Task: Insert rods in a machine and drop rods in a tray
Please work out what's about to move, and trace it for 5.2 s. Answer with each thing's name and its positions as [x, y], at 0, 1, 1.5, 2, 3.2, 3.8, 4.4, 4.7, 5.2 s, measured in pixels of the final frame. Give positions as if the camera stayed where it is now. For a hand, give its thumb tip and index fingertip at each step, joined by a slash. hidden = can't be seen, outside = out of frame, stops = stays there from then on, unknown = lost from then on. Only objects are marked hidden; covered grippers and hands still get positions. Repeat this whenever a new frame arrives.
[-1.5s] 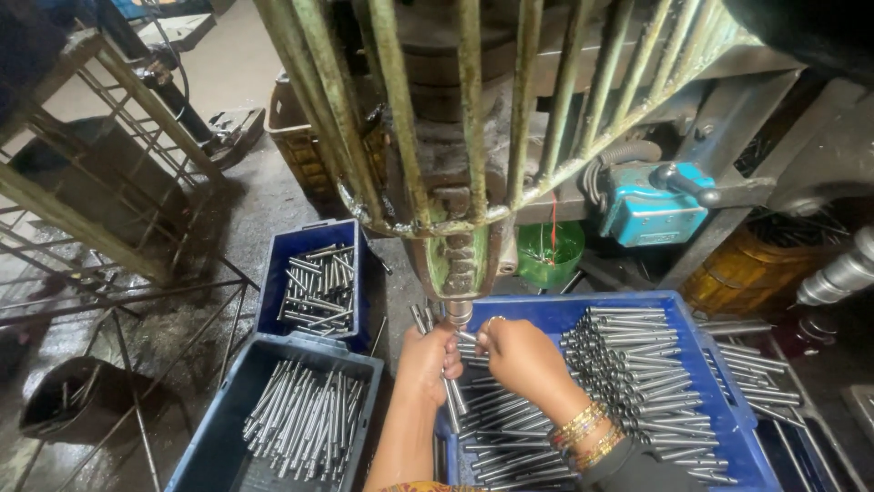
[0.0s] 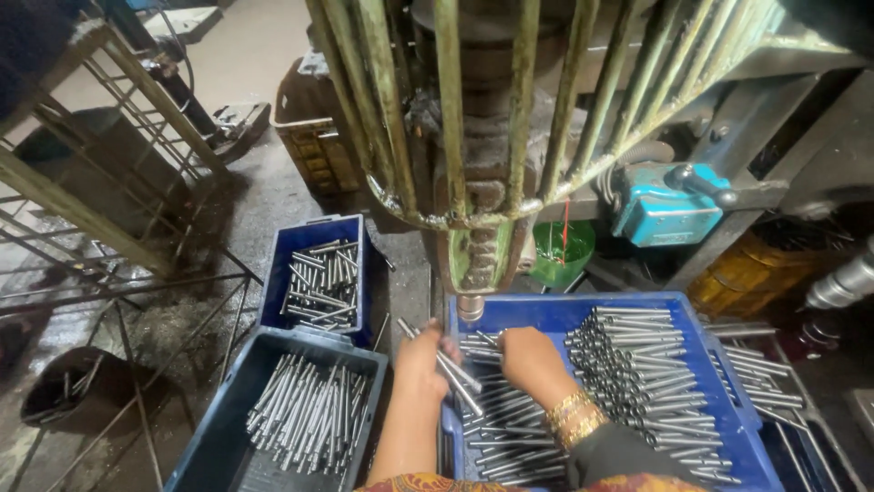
steel rod: hidden hidden hidden hidden [469, 354] [485, 338] [479, 347] [477, 337] hidden
left hand: [435, 323]/[440, 325] [457, 317]/[453, 329] [457, 317]/[447, 328] [452, 340]/[461, 334] [444, 338]/[443, 323] [459, 325]/[450, 329] [452, 350]/[457, 344] [444, 323]/[446, 324] [459, 339]/[461, 330]
right hand: [509, 359]/[502, 355] [488, 341]/[493, 359] [485, 351]/[481, 349] [490, 356]/[478, 351] [482, 361]/[465, 351] [500, 346]/[497, 344] [497, 360]/[469, 337] [499, 350]/[475, 334] [494, 352]/[482, 352]

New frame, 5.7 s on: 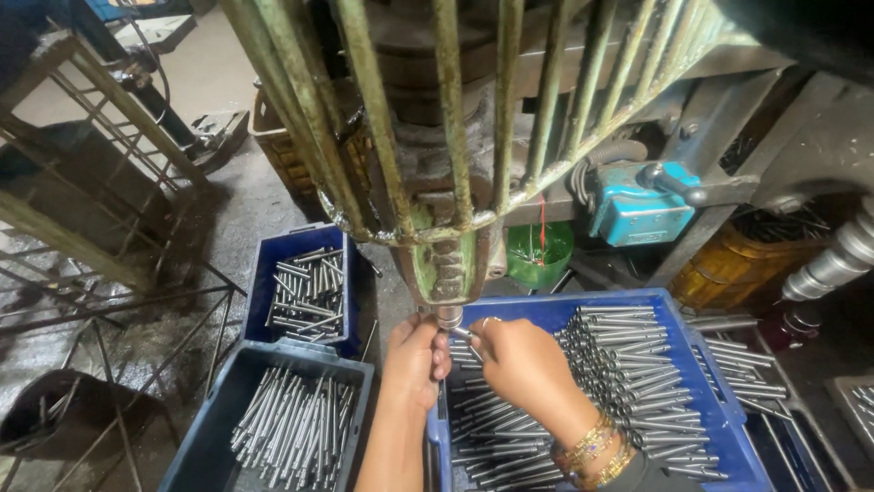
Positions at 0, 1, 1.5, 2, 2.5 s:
steel rod: [464, 333] [458, 337] [486, 339] hidden hidden
left hand: [439, 318]/[443, 316] [425, 328]/[437, 325] [405, 350]/[397, 341] unknown
right hand: [481, 344]/[474, 338] [481, 349]/[464, 336] [514, 379]/[500, 340] [539, 361]/[539, 358] [520, 350]/[517, 325]

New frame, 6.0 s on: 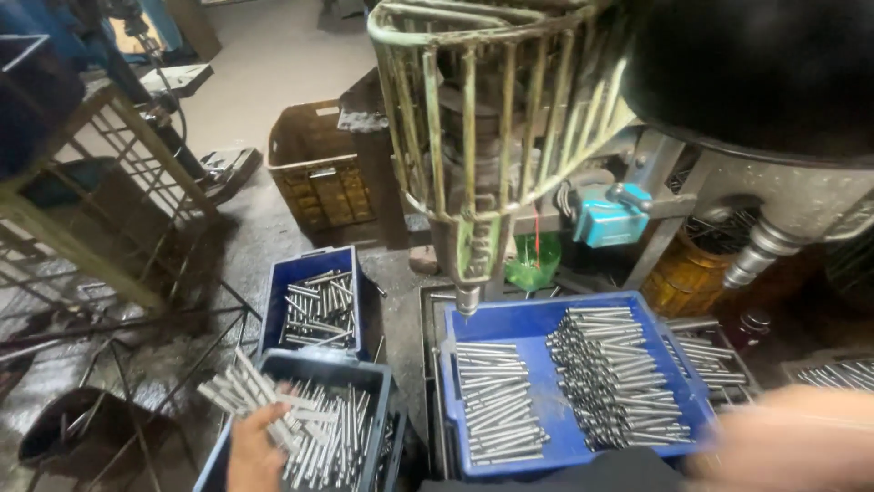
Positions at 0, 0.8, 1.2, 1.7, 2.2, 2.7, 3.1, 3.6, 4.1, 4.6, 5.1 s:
large bunch of steel rods: [265, 407] [414, 388] [420, 392] [389, 384] [412, 380] [409, 380] [413, 385] [411, 381] [412, 383] [408, 383] [403, 393]
steel rod: hidden hidden [438, 373] [479, 330] [448, 362] [449, 364] [452, 373] [445, 361] [448, 367] [443, 365] [448, 374]
left hand: [295, 418]/[289, 396] [428, 364]/[427, 364] [432, 377]/[406, 382] [399, 364]/[391, 365] [426, 363]/[412, 362] [427, 364]/[406, 362] [428, 371]/[396, 369] [431, 368]/[407, 363] [428, 367]/[395, 365] [425, 370]/[417, 368] [421, 375]/[393, 374]

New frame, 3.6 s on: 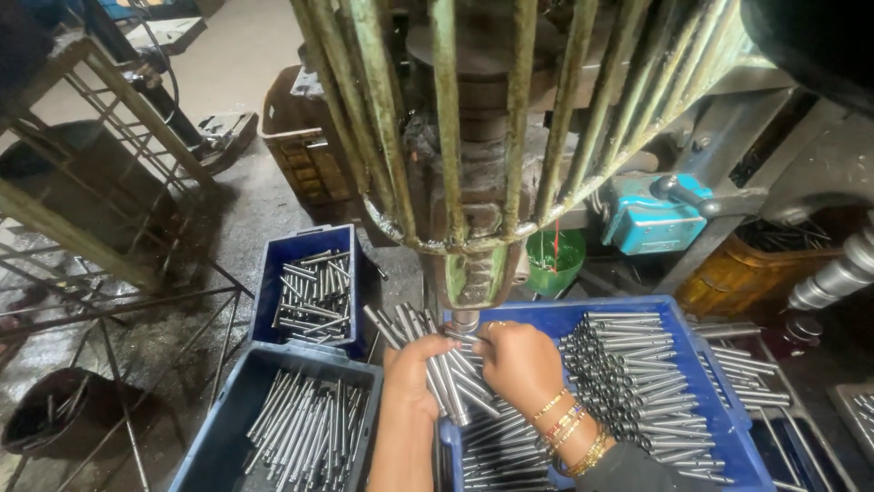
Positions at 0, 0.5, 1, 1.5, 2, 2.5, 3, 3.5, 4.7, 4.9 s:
steel rod: hidden hidden hidden hidden [458, 347] [470, 346] [483, 348] [476, 345] hidden hidden
left hand: [455, 348]/[428, 340] [452, 346]/[415, 339] [448, 348]/[439, 344] [443, 353]/[412, 349] [446, 350]/[426, 350] [446, 345]/[426, 326] [453, 350]/[433, 333] [443, 343]/[425, 335] [445, 355]/[424, 350] [451, 353]/[415, 345]
right hand: [482, 347]/[489, 351] [488, 350]/[483, 351] [481, 349]/[478, 348] [500, 357]/[501, 365] [474, 369]/[461, 353] [484, 351]/[482, 355] [498, 359]/[507, 373] [482, 353]/[490, 359] [463, 365]/[461, 365] [480, 365]/[471, 364]

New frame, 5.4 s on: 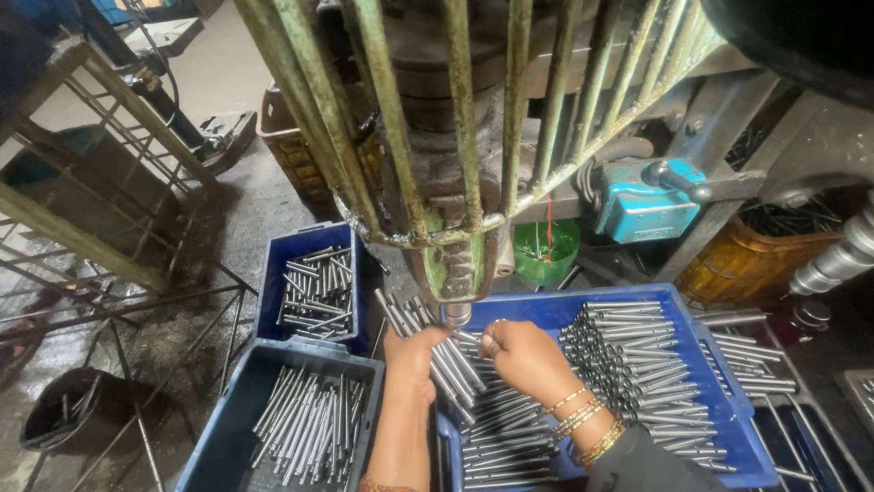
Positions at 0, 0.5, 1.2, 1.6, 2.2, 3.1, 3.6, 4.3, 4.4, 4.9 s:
left hand: [448, 332]/[425, 307] [451, 342]/[423, 317] [443, 332]/[417, 323] [435, 323]/[395, 326] [451, 336]/[437, 328] [457, 339]/[418, 334] [447, 327]/[417, 330] [440, 324]/[410, 323] [442, 331]/[420, 323] [447, 332]/[428, 331]
right hand: [493, 345]/[484, 361] [493, 351]/[494, 362] [491, 354]/[470, 342] [495, 346]/[490, 347] [480, 351]/[463, 345] [506, 360]/[493, 359] [484, 343]/[493, 353] [485, 347]/[486, 337] [499, 355]/[494, 358] [487, 349]/[477, 358]

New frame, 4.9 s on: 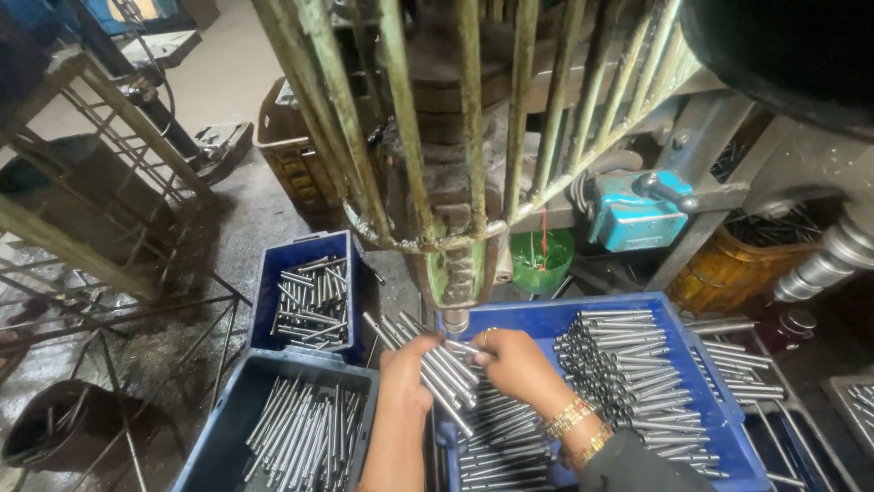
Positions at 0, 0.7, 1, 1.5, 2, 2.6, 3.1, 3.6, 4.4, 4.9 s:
large bunch of steel rods: [425, 364] [425, 361] [430, 363] [418, 360] [408, 359] [417, 364] [419, 366] [426, 365] stops
left hand: [443, 340]/[424, 339] [450, 339]/[433, 333] [454, 342]/[404, 341] [443, 335]/[427, 328] [437, 333]/[418, 332] [440, 339]/[419, 339] [439, 345]/[427, 336] [446, 341]/[433, 339] [452, 340]/[438, 333] [443, 338]/[418, 339]
right hand: [483, 356]/[472, 365] [491, 359]/[490, 367] [478, 352]/[478, 352] [479, 351]/[487, 362] [484, 353]/[477, 338] [486, 355]/[476, 352] [503, 363]/[492, 368] [486, 355]/[480, 356] [490, 349]/[495, 363] [480, 356]/[487, 359]

